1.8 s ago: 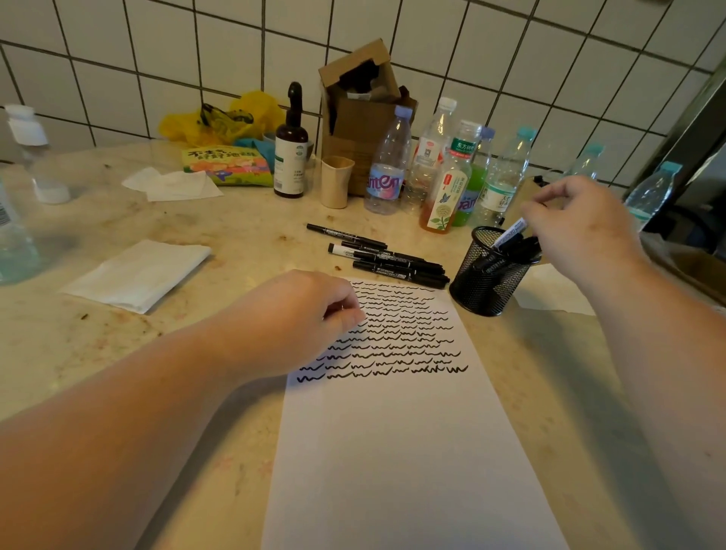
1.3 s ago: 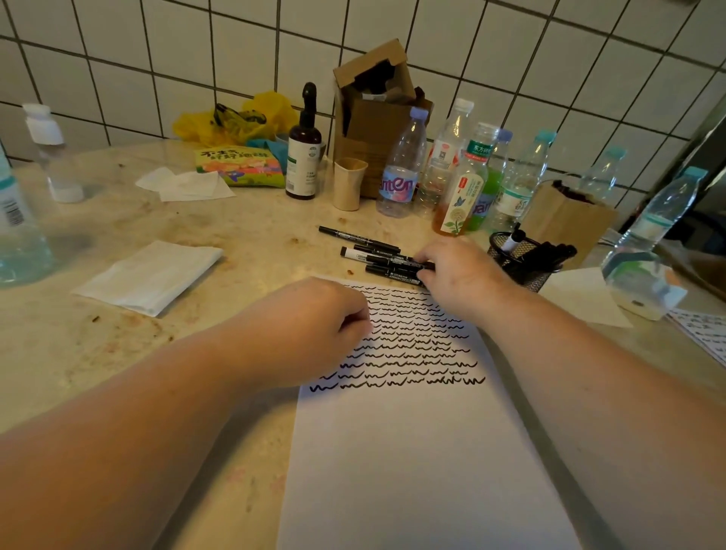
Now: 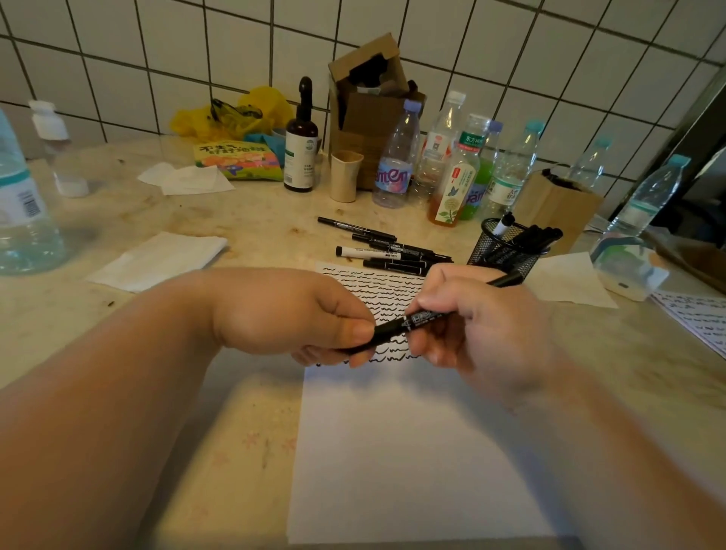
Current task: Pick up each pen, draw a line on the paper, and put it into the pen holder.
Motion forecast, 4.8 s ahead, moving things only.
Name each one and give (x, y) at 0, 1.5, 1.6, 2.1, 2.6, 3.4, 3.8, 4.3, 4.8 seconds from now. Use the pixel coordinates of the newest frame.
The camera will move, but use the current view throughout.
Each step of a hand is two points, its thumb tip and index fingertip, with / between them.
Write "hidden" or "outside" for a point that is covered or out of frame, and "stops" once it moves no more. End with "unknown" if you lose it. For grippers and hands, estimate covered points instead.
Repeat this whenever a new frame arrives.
black marker pen: (433, 314) (412, 346) (423, 338) (460, 312) (425, 312) (421, 303) (552, 233) (561, 189) (541, 213)
left hand: (375, 334)/(359, 367) (361, 311)/(344, 322) (359, 311)/(346, 323) (358, 304)/(364, 310) (364, 307)/(375, 307) (373, 300)/(381, 305) (361, 316)/(363, 316) stops
right hand: (419, 305)/(415, 321) (381, 338)/(374, 356) (394, 325)/(388, 345) (452, 297)/(428, 300) (423, 297)/(416, 305) (416, 295)/(409, 297) (563, 223)/(546, 220) (562, 178)/(554, 179) (543, 194)/(541, 210)

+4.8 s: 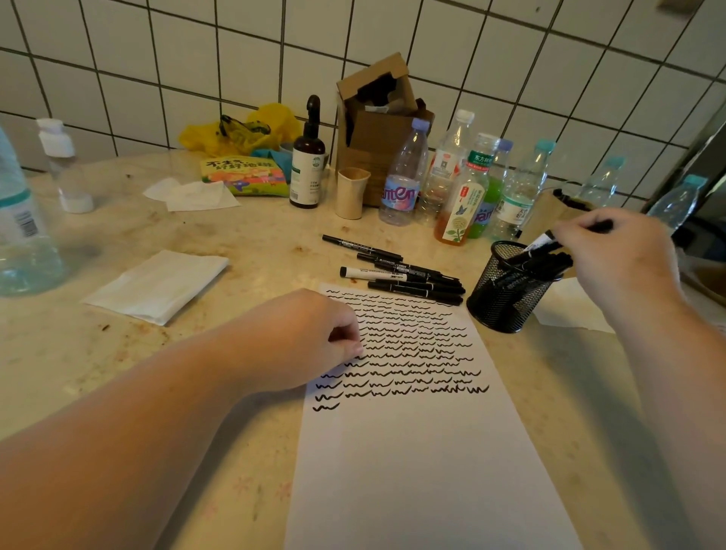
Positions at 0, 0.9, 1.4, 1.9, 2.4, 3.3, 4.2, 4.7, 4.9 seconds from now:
black marker pen: (415, 293) (413, 295) (449, 308) (464, 323) (426, 380) (428, 387) (463, 345) (438, 346) (439, 350)
left hand: (367, 344)/(362, 347) (364, 343)/(360, 345) (394, 328)/(397, 333) (390, 336)/(384, 358) (370, 347)/(355, 346) (369, 364)/(361, 358) (369, 345)/(375, 342) (382, 350)/(382, 356) (382, 356)/(374, 370)
right hand: (557, 220)/(555, 236) (419, 298)/(421, 291) (412, 303)/(412, 310) (438, 311)/(439, 332) (386, 366)/(377, 389) (389, 376)/(391, 399) (448, 327)/(436, 338) (423, 344)/(417, 341) (422, 347)/(415, 346)

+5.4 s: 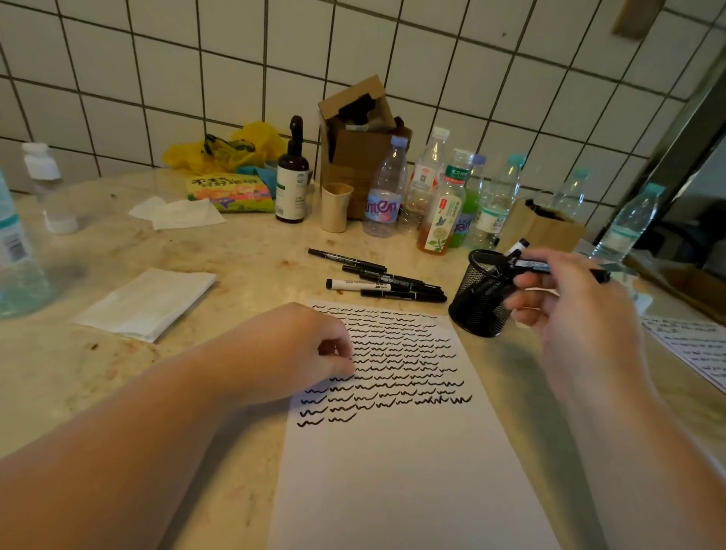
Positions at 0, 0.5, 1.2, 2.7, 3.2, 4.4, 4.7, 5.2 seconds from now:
black marker pen: (547, 268) (535, 233) hidden hidden hidden hidden hidden hidden
black marker pen: (403, 295) (403, 295) (399, 305) (439, 384) (429, 390) (426, 359) (425, 366) (484, 298)
left hand: (361, 364)/(358, 358) (357, 366)/(352, 362) (357, 362)/(348, 362) (358, 343)/(346, 361) (361, 352)/(349, 364) (366, 360)/(374, 354) (371, 364)/(371, 377) (367, 368)/(365, 360)
right hand: (544, 261)/(520, 252) (517, 221)/(535, 204) (413, 304)/(408, 296) (406, 371)/(400, 389) (397, 380)/(395, 400) (418, 347)/(410, 352) (415, 363)/(407, 365) (492, 287)/(465, 286)

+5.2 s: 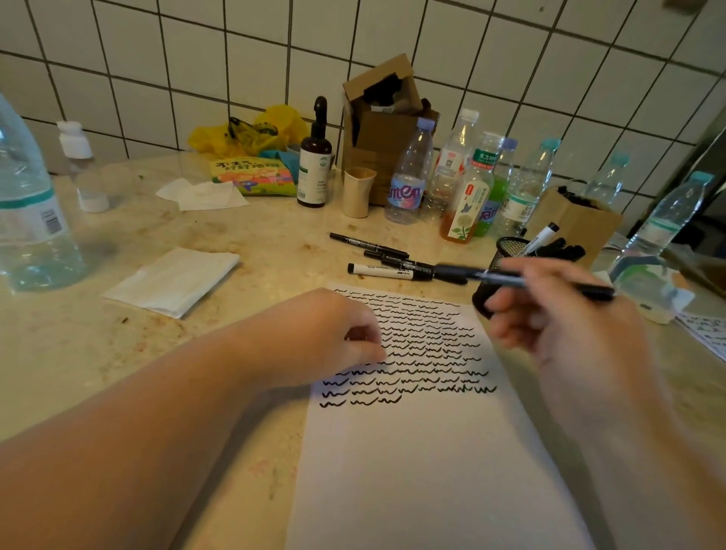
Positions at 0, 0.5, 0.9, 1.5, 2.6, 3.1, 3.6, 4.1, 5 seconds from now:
black marker pen: (522, 281) (550, 233) hidden hidden hidden hidden hidden hidden hidden
white whiteboard marker: (389, 272) (389, 272) (389, 272) (401, 268) (481, 353) (479, 366) (468, 372) (482, 370) (454, 345)
left hand: (390, 352)/(387, 344) (384, 359)/(379, 350) (386, 357)/(379, 353) (383, 350)/(376, 347) (414, 358)/(390, 382) (383, 331)/(382, 339) (385, 350)/(381, 350) (387, 349)/(379, 357) (395, 347)/(401, 345)
right hand: (527, 272)/(498, 270) (552, 220)/(548, 216) (438, 249)/(429, 242) (398, 274)/(402, 264) (458, 345)/(462, 363) (447, 350)/(452, 375) (435, 360)/(442, 384) (451, 357)/(458, 382) (457, 343)/(446, 339)

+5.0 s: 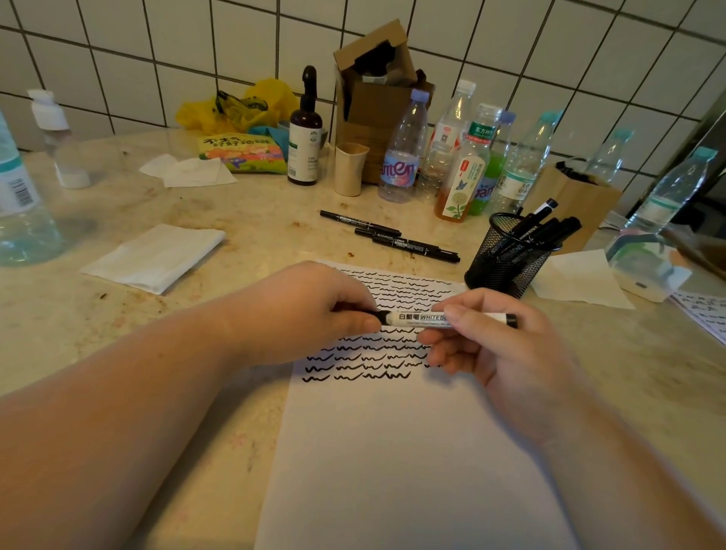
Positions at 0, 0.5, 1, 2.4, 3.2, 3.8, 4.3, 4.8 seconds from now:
white whiteboard marker: (440, 320) (426, 327) (564, 218) (535, 216) stops
black marker pen: (396, 239) (396, 239) (396, 239) (385, 255) (382, 266) (458, 294) (508, 316) (495, 350)
black marker pen: (415, 248) (415, 248) (415, 248) (395, 265) (406, 273) stops
left hand: (381, 322)/(388, 320) (376, 315)/(377, 335) (385, 294)/(390, 272) (376, 298)/(384, 295) (398, 287)/(398, 303) (398, 311)/(391, 334) (396, 295)/(387, 322) (381, 326)/(359, 337)
right hand: (443, 317)/(432, 314) (433, 326)/(422, 329) (576, 201)/(561, 202) (422, 265)/(419, 252) (393, 303)/(394, 320) (441, 264)/(423, 292) (467, 302)/(461, 321) (448, 344)/(448, 363)

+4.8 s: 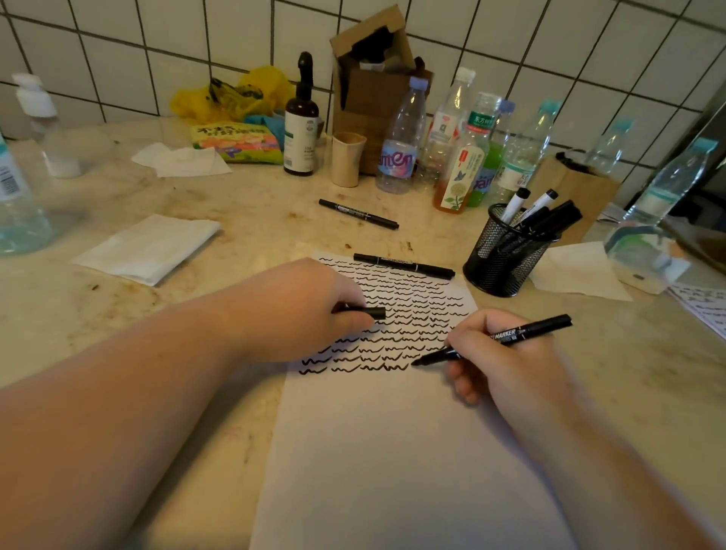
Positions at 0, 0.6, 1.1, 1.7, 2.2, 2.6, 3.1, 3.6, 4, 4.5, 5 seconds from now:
black marker pen: (493, 341) (504, 340) (494, 321) (453, 323) (556, 221) (554, 199) (562, 211) stops
black marker pen: (404, 265) (404, 265) (404, 265) (404, 265) (404, 265) (404, 265) (404, 265) (409, 245) (448, 295) (509, 332) (511, 338)
left hand: (378, 318)/(356, 329) (378, 318)/(357, 329) (383, 322)/(384, 320) (388, 324)/(386, 331) (389, 301)/(394, 279) (386, 301)/(391, 291) (384, 302)/(391, 292) (383, 300)/(380, 291) (396, 308)/(391, 323) (381, 309)/(369, 315) (375, 313)/(360, 319)
right hand: (446, 335)/(445, 354) (460, 335)/(462, 354) (484, 301)/(453, 310) (453, 327)/(441, 311) (552, 212)/(538, 220) (541, 179)/(542, 201) (446, 210)/(447, 205) (399, 245)/(406, 249) (424, 279)/(428, 301) (473, 314)/(469, 338) (475, 328)/(473, 348)

